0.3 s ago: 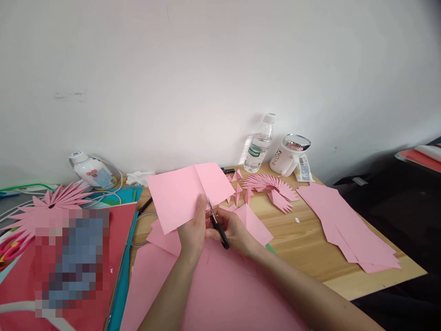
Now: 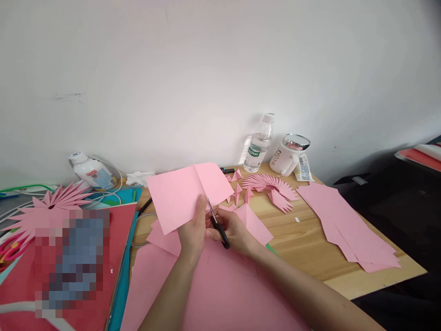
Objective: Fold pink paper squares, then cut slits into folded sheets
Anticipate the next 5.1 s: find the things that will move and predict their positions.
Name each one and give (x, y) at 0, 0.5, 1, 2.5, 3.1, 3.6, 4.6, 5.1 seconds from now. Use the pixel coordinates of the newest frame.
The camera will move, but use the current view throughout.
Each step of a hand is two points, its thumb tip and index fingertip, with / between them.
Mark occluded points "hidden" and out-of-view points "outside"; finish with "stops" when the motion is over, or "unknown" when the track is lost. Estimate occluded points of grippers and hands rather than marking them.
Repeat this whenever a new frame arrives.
black-handled scissors: (216, 224) (217, 225) (217, 224) (219, 222) (219, 222) (219, 221) (219, 221) (227, 215)
creased pink paper sheet: (187, 195) (188, 195) (189, 195) (193, 197) (192, 196) (192, 197) (193, 196) (193, 183)
right hand: (206, 240)/(205, 223) (205, 236)/(208, 227) (205, 236)/(209, 221) (205, 235)/(216, 217) (204, 233)/(216, 220) (205, 230)/(216, 220) (205, 228)/(215, 221) (212, 221)/(218, 217)

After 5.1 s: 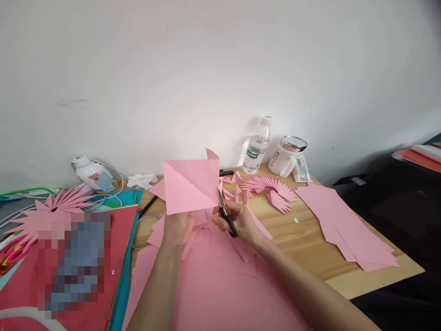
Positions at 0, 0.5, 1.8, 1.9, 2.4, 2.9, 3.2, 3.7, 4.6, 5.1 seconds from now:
black-handled scissors: (226, 216) (226, 214) (241, 200) (245, 198) (256, 196) (239, 201) (219, 227) (223, 221) stops
creased pink paper sheet: (192, 185) (200, 217) (202, 181) (204, 182) (205, 182) (187, 182) (173, 183) (187, 185) stops
left hand: (182, 193)/(191, 192) (164, 182)/(191, 189) (211, 199)/(212, 198) (213, 200)/(216, 199) (214, 200)/(216, 202) (195, 191)/(187, 179) (190, 190)/(183, 179) (202, 198)/(204, 198) (203, 197)/(205, 196) (204, 197)/(200, 188)
right hand: (212, 222)/(217, 218) (226, 215)/(216, 206) (230, 198)/(237, 195) (233, 196)/(240, 193) (242, 193)/(251, 189) (226, 202)/(228, 196) (211, 246)/(204, 225) (214, 233)/(209, 218) stops

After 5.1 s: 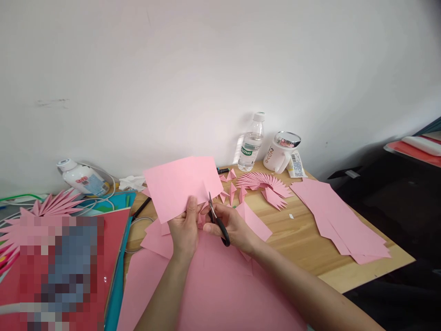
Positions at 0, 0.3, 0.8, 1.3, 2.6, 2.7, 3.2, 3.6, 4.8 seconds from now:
left hand: (196, 199)/(193, 190) (197, 199)/(195, 192) (201, 201)/(198, 202) (198, 202)/(189, 195) (196, 201)/(187, 191) stops

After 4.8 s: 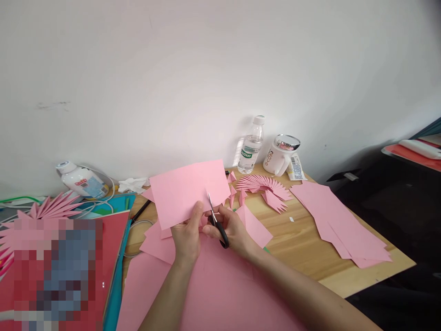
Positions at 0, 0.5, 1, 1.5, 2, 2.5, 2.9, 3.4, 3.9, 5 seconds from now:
black-handled scissors: (216, 223) (216, 223) (216, 223) (218, 220) (219, 220) (219, 220) (219, 219) (218, 219) (221, 216) (221, 216)
creased pink paper sheet: (187, 192) (187, 191) (187, 189) (195, 192) (192, 192) (192, 192) (193, 192) (193, 192) (199, 194) (199, 194)
right hand: (204, 234)/(210, 221) (204, 233)/(211, 221) (204, 232)/(211, 222) (207, 230)/(209, 215) (207, 229)/(209, 213) (206, 228)/(210, 215) (206, 229)/(209, 214) (206, 228)/(209, 215) (208, 226)/(208, 213) (207, 223)/(212, 219)

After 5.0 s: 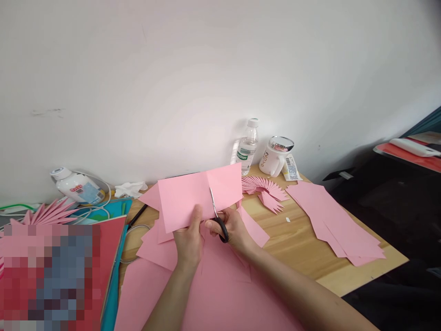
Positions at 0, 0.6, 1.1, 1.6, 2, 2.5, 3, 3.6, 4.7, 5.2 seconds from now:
black-handled scissors: (217, 219) (216, 219) (225, 215) (226, 206) (236, 201) (247, 197) (245, 197) (229, 203) (219, 218) (218, 217)
creased pink paper sheet: (196, 198) (189, 197) (172, 196) (189, 219) (200, 204) (213, 190) (209, 199) (182, 199) (188, 206) (188, 206)
small pink paper rectangle: hidden hidden hidden (175, 190) (155, 195) (178, 257) stops
left hand: (199, 207)/(190, 198) (195, 204)/(187, 194) (181, 202)/(181, 196) (177, 203)/(188, 197) (163, 201)/(171, 191) (188, 201)/(201, 197) (196, 204)/(196, 205) (183, 199)/(177, 193) (187, 205)/(181, 202) (186, 205)/(181, 201)
right hand: (204, 226)/(209, 222) (202, 230)/(209, 222) (213, 218)/(216, 211) (213, 209)/(220, 204) (223, 201)/(229, 197) (234, 194)/(240, 192) (230, 196)/(237, 193) (218, 204)/(217, 200) (206, 227)/(214, 225) (205, 227)/(214, 228)

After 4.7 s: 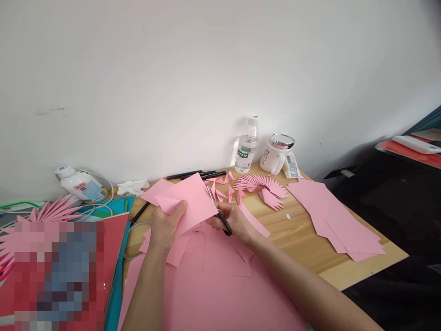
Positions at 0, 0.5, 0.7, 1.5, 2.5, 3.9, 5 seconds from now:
black-handled scissors: (220, 214) (218, 213) (219, 212) (225, 202) (219, 213) (218, 214) (228, 202)
right hand: (207, 223)/(214, 221) (206, 223)/(214, 224) (206, 221)/(215, 222) (218, 203)/(212, 202) (208, 226)/(215, 221) (206, 227)/(216, 222) (216, 202)/(219, 209)

